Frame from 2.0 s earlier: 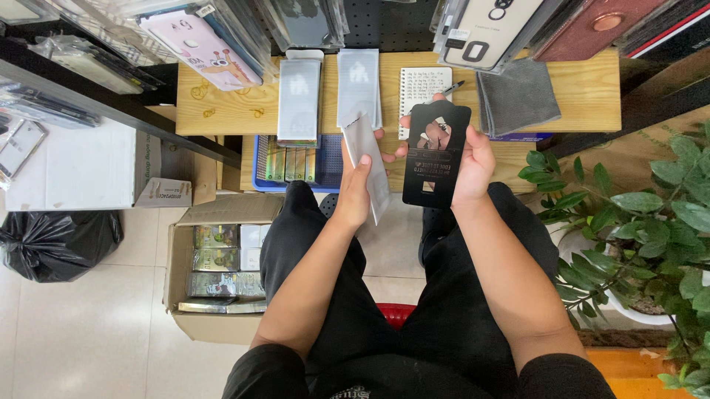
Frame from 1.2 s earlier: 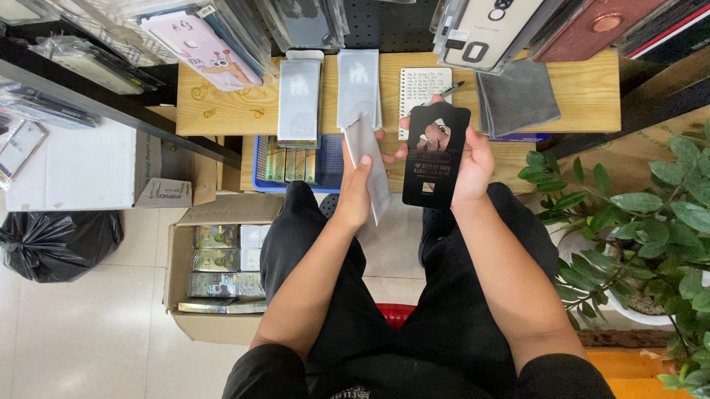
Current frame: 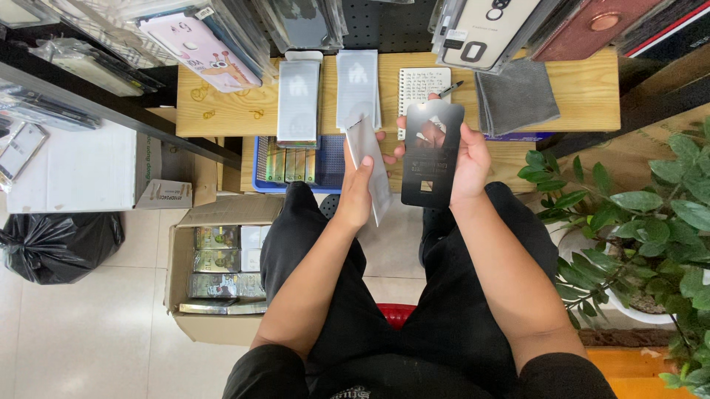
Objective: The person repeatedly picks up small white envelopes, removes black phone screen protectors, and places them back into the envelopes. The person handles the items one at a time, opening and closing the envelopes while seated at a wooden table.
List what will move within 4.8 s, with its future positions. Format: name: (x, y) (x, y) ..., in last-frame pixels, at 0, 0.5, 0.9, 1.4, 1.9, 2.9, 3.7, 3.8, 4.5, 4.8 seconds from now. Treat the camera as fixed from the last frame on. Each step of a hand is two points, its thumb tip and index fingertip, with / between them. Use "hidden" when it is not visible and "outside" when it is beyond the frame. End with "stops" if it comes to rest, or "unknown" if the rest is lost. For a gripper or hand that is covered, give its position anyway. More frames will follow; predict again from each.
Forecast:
black screen protector: (432, 154) (419, 154) (407, 160) (394, 163) (400, 167) (401, 166) (396, 158) (395, 157) (357, 139) (361, 142)
small white envelope: (368, 167) (378, 173) (390, 182) (380, 189) (384, 188) (385, 188) (384, 187) (384, 185) (352, 166) (357, 166)
left hand: (367, 156)/(366, 130) (384, 156)/(374, 124) (406, 165)/(403, 132) (359, 156)/(418, 162) (366, 159)/(424, 167) (369, 159)/(424, 166) (370, 154)/(418, 158) (372, 152)/(415, 154) (335, 137)/(365, 131) (337, 139)/(370, 135)
right hand: (465, 129)/(431, 95) (435, 127)/(435, 93) (401, 146)/(437, 97) (452, 139)/(442, 99) (450, 135)/(426, 108) (445, 132)/(424, 112) (448, 133)/(430, 102) (448, 133)/(435, 97) (372, 211)/(349, 175) (385, 200)/(362, 156)

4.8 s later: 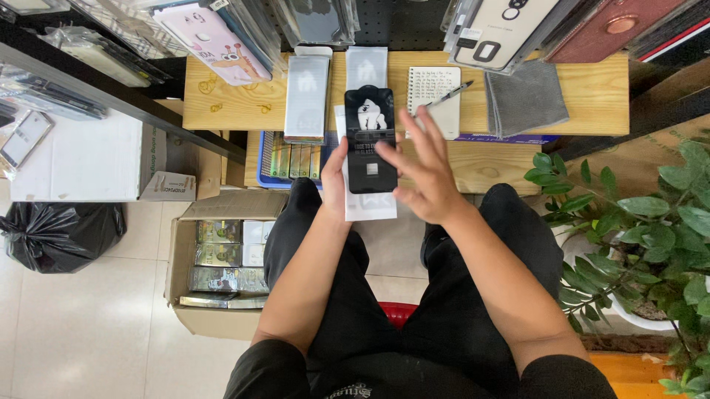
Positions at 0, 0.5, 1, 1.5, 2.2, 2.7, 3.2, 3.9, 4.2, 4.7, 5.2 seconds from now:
black screen protector: (371, 140) (394, 154) (369, 139) (402, 162) (408, 165) (394, 156) (370, 138) (406, 161) (400, 157) (365, 137) (357, 134)
small white envelope: (365, 164) (383, 178) (363, 164) (390, 185) (394, 185) (385, 182) (366, 165) (393, 183) (390, 181) (358, 164) (355, 162)
left hand: (346, 136)/(380, 133) (369, 149)/(397, 150) (343, 127)/(383, 130) (378, 151)/(415, 155) (387, 165)/(414, 165) (372, 151)/(408, 153) (345, 135)/(381, 134) (380, 155)/(409, 155) (378, 154)/(407, 154) (340, 131)/(385, 129) (328, 132)/(370, 124)
right hand: (394, 198)/(371, 154) (392, 182)/(381, 134) (369, 242)/(345, 196) (398, 195)/(379, 143) (409, 163)/(408, 109) (417, 154)/(426, 100) (396, 184)/(391, 135) (414, 165)/(410, 111) (394, 187)/(382, 137) (363, 236)/(343, 193) (397, 200)/(374, 158)

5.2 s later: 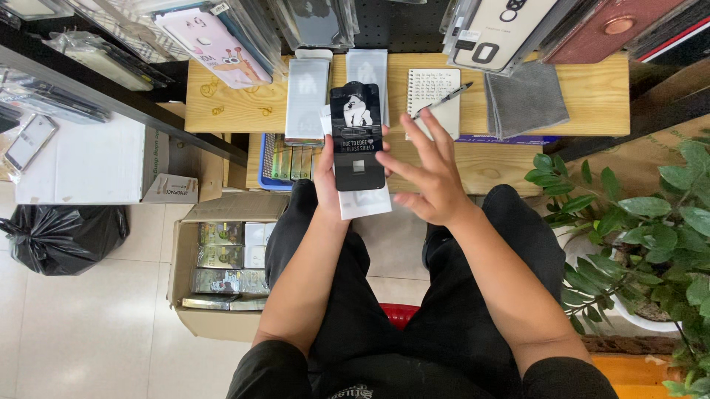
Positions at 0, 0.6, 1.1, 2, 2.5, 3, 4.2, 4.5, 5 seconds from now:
black screen protector: (357, 136) (418, 177) (472, 152) (431, 184) (486, 151) (480, 151) (472, 156) (467, 153) (434, 163)
small white envelope: (355, 164) (404, 194) (402, 185) (384, 177) (400, 196) (413, 206) (413, 223) (425, 229) (417, 218)
left hand: (328, 134)/(370, 125) (395, 157)/(435, 172) (406, 161)/(415, 163) (379, 145)/(383, 147) (406, 177)/(405, 174) (419, 192)/(420, 195) (430, 207)/(430, 206) (433, 205)/(435, 205) (421, 182)/(422, 179)
right hand: (396, 201)/(373, 160) (452, 149)/(425, 109) (521, 119)/(469, 88) (426, 157)/(402, 134) (541, 112)/(484, 86) (539, 110)/(483, 91) (528, 118)/(467, 96) (522, 116)/(469, 91) (476, 124)/(430, 110)

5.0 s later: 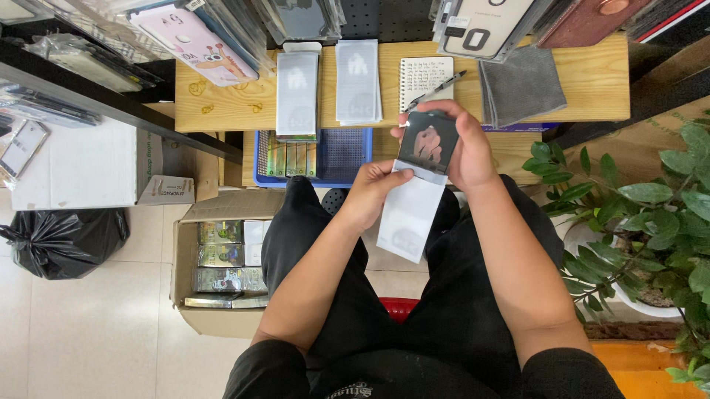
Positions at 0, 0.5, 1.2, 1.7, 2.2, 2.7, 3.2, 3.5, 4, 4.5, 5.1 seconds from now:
small white envelope: (412, 212) (396, 193) (389, 181) (387, 138) (295, 88) stops
small white envelope: (357, 81) (357, 81) (357, 81) (357, 81) (357, 81) (357, 81) (356, 78) (371, 94) (409, 130) (395, 145) (399, 153)
left hand: (414, 175)/(416, 172) (394, 156)/(395, 155) (397, 162)/(388, 153) (390, 154)/(355, 122) (316, 114)/(290, 89) (356, 104)/(338, 84) (355, 113)/(338, 89) (361, 121)/(349, 105) (408, 158)/(408, 147) (404, 160)/(398, 154) (410, 172)/(403, 164)
right hand: (467, 113)/(420, 101) (414, 138)/(397, 143) (404, 154)/(397, 141) (393, 146)/(393, 143) (391, 151)/(386, 139) (392, 153)/(387, 141) (393, 155)/(389, 143) (403, 138)/(403, 127) (411, 128)/(409, 127) (396, 150)/(400, 158) (397, 157)/(402, 159)

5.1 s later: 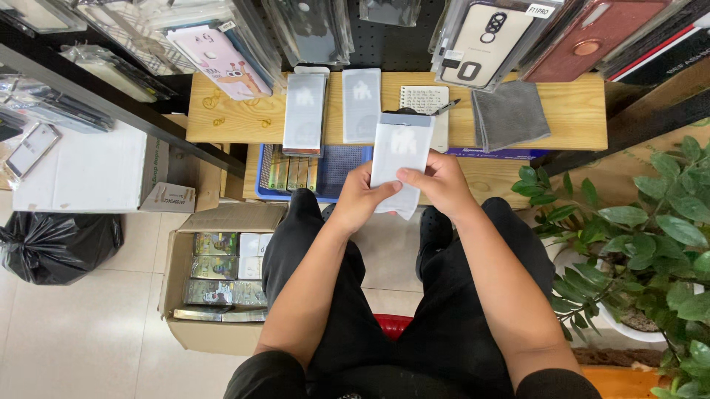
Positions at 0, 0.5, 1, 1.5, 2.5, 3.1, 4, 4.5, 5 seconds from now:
small white envelope: (401, 164) (420, 186) (423, 188) (419, 207) (416, 223) (400, 207) (398, 193) (390, 186) (384, 174)
black screen protector: (405, 116) (435, 146) (440, 146) (434, 162) (474, 156) (407, 193) (400, 194) (392, 185) (387, 175)
left hand: (408, 185)/(402, 177) (418, 200)/(409, 192) (419, 218)/(411, 194) (413, 196)/(425, 183) (409, 189)/(451, 211) (385, 176)/(428, 187) (378, 162)/(420, 175) (367, 155)/(406, 161) (367, 155)/(397, 159)
right hand: (396, 171)/(401, 173) (439, 129)/(437, 131) (445, 135)/(448, 137) (447, 135)/(452, 140) (545, 121)/(498, 93) (455, 142)/(402, 138) (441, 146)/(407, 136) (415, 159)/(398, 130) (406, 164)/(390, 134)

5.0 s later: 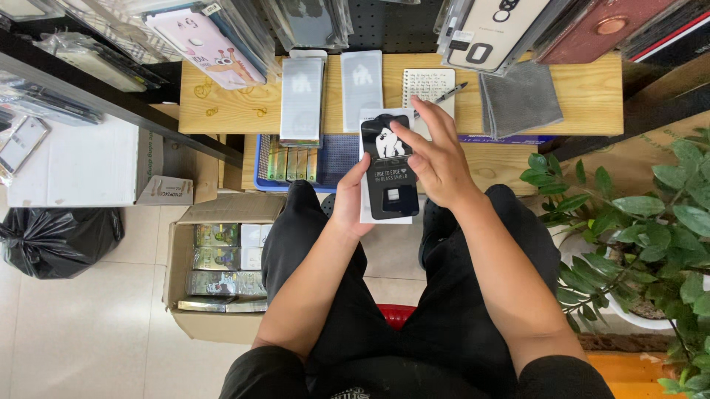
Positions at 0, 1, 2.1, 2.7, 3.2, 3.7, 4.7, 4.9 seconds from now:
small white envelope: (386, 166) (370, 154) (342, 142) (336, 143) (346, 146) (351, 146) (363, 156) (376, 166)
black screen protector: (389, 166) (372, 156) (347, 144) (343, 147) (350, 151) (355, 152) (365, 163) (380, 158)
left hand: (368, 145)/(400, 149) (349, 141)/(384, 134) (320, 136)/(356, 117) (313, 133)/(352, 115) (319, 136)/(366, 125) (323, 132)/(372, 123) (325, 133)/(384, 137) (342, 141)/(394, 141)
right hand: (410, 156)/(392, 123) (406, 176)/(390, 131) (353, 240)/(334, 203) (362, 234)/(343, 197) (374, 207)/(359, 172) (366, 236)/(348, 194) (359, 238)/(338, 200) (368, 221)/(350, 179)

